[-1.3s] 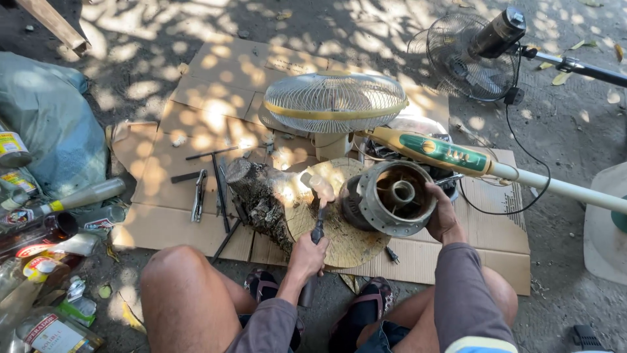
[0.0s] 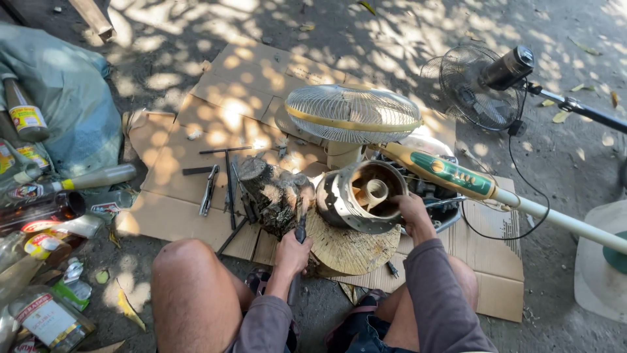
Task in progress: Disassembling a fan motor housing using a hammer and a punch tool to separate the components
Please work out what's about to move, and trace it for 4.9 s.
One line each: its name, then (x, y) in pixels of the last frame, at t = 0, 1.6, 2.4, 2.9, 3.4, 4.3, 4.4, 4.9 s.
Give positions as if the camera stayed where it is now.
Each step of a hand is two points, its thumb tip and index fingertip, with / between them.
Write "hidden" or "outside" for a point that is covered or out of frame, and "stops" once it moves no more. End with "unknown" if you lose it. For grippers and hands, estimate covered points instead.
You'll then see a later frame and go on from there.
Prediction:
ball-peen hammer: (300, 227) (236, 186) (328, 198) (254, 189) (289, 204) (296, 182) (189, 271) (305, 196)
round metal motor housing: (364, 196) (370, 194) (367, 199) (359, 199) (358, 196) (359, 196) (360, 197) (357, 184)
left hand: (307, 241)/(306, 243) (354, 197)/(336, 186) (338, 220)/(329, 222) (329, 207)/(322, 207) (299, 227)/(297, 233) (355, 219)/(345, 214) (358, 230)/(333, 206) (320, 225)/(312, 235)
right hand: (387, 194)/(392, 190) (401, 177)/(399, 192) (403, 181)/(400, 194) (396, 178)/(394, 192) (392, 175)/(393, 188) (401, 183)/(388, 207) (400, 182)/(388, 206) (394, 173)/(389, 192)

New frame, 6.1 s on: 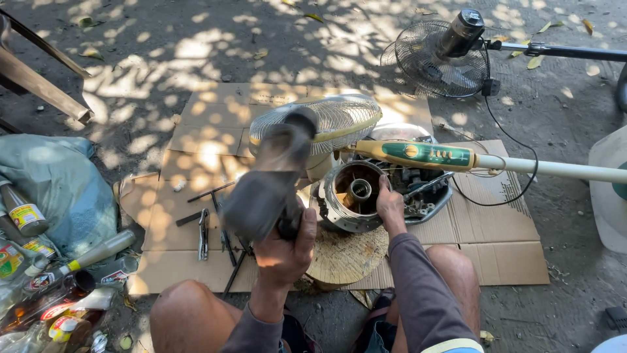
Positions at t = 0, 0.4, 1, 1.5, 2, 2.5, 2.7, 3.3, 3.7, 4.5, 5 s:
ball-peen hammer: (274, 186) (304, 196) (214, 229) (310, 232) (300, 225) stops
round metal motor housing: (353, 195) (353, 188) (353, 191) (360, 187) (385, 176) (392, 168) (397, 165) (374, 177) (362, 176) (364, 175) (348, 196)
dark round metal disc: hidden hidden hidden hidden (338, 193) (336, 187) (338, 209) (311, 221) stops
left hand: (313, 213)/(307, 215) (315, 218)/(315, 228) (310, 209)/(303, 210) (314, 252)/(308, 258) (320, 242)/(310, 228) (361, 216)/(351, 191) (356, 242)/(346, 216) (330, 216)/(326, 215) (287, 203)/(281, 201) (340, 214)/(342, 212) (283, 173)/(277, 172)
right hand: (384, 176)/(381, 199) (383, 165)/(384, 186) (382, 167)/(385, 184) (388, 166)/(393, 180) (412, 162)/(421, 183) (426, 157)/(421, 168) (435, 156)/(427, 167) (404, 154)/(403, 173) (386, 157)/(393, 173) (390, 161)/(396, 177) (370, 178)/(376, 184)

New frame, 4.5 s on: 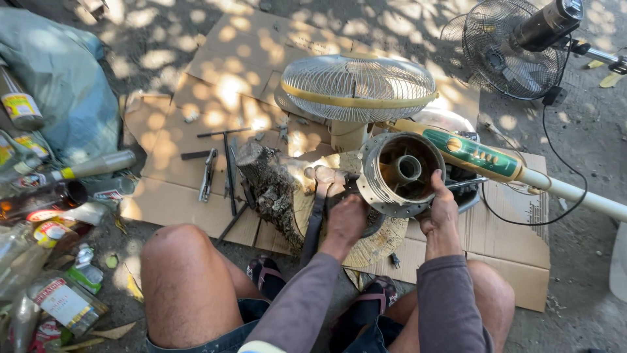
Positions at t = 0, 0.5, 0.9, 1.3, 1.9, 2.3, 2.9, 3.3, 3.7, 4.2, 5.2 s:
ball-peen hammer: (317, 211) (317, 211) (317, 211) (317, 211) (329, 215) (334, 217) (312, 220) (315, 223) (322, 245) stops
round metal motor housing: (401, 174) (376, 190) (374, 191) (374, 193) (375, 194) (379, 195) (376, 197) (372, 202) (369, 202) (369, 201) (379, 204)
metal punch rod: (233, 223) (233, 223) (233, 223) (233, 223) (233, 223) (233, 223) (233, 223) (233, 223) (233, 223) (228, 253) (464, 218)
left hand: (362, 207)/(364, 205) (313, 146)/(306, 143) (333, 231)/(310, 215) (329, 230)/(316, 211) (332, 235)/(325, 222) (336, 239)/(331, 233) (323, 235)/(323, 233) (323, 234)/(315, 250) (253, 229)/(256, 239) (240, 228)/(236, 229) (372, 221)/(399, 203)
right hand: (438, 169)/(432, 185) (408, 179)/(409, 186) (411, 180)/(406, 189) (410, 196)/(401, 202) (409, 185)/(404, 195) (415, 185)/(410, 193) (406, 186)/(422, 174) (404, 191)/(400, 193) (391, 192)/(394, 188) (393, 187)/(395, 187) (410, 199)/(411, 189)

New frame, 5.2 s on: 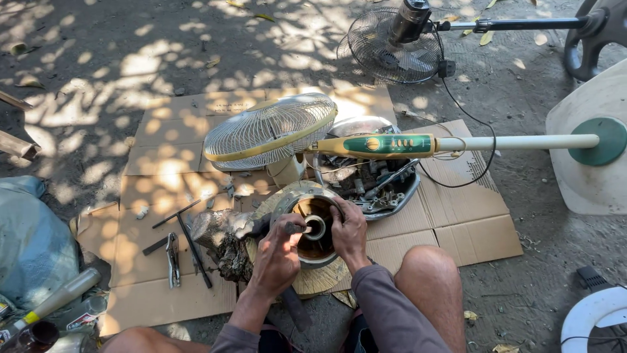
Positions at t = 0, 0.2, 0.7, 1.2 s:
metal punch rod: (302, 228) (285, 235) (265, 239) (287, 243)
left hand: (296, 247)/(303, 224) (297, 246)/(301, 228) (300, 239)/(303, 228) (310, 222)/(307, 213)
right hand: (332, 209)/(331, 199) (327, 215)/(326, 203) (326, 211)/(325, 201) (317, 219)/(314, 198)

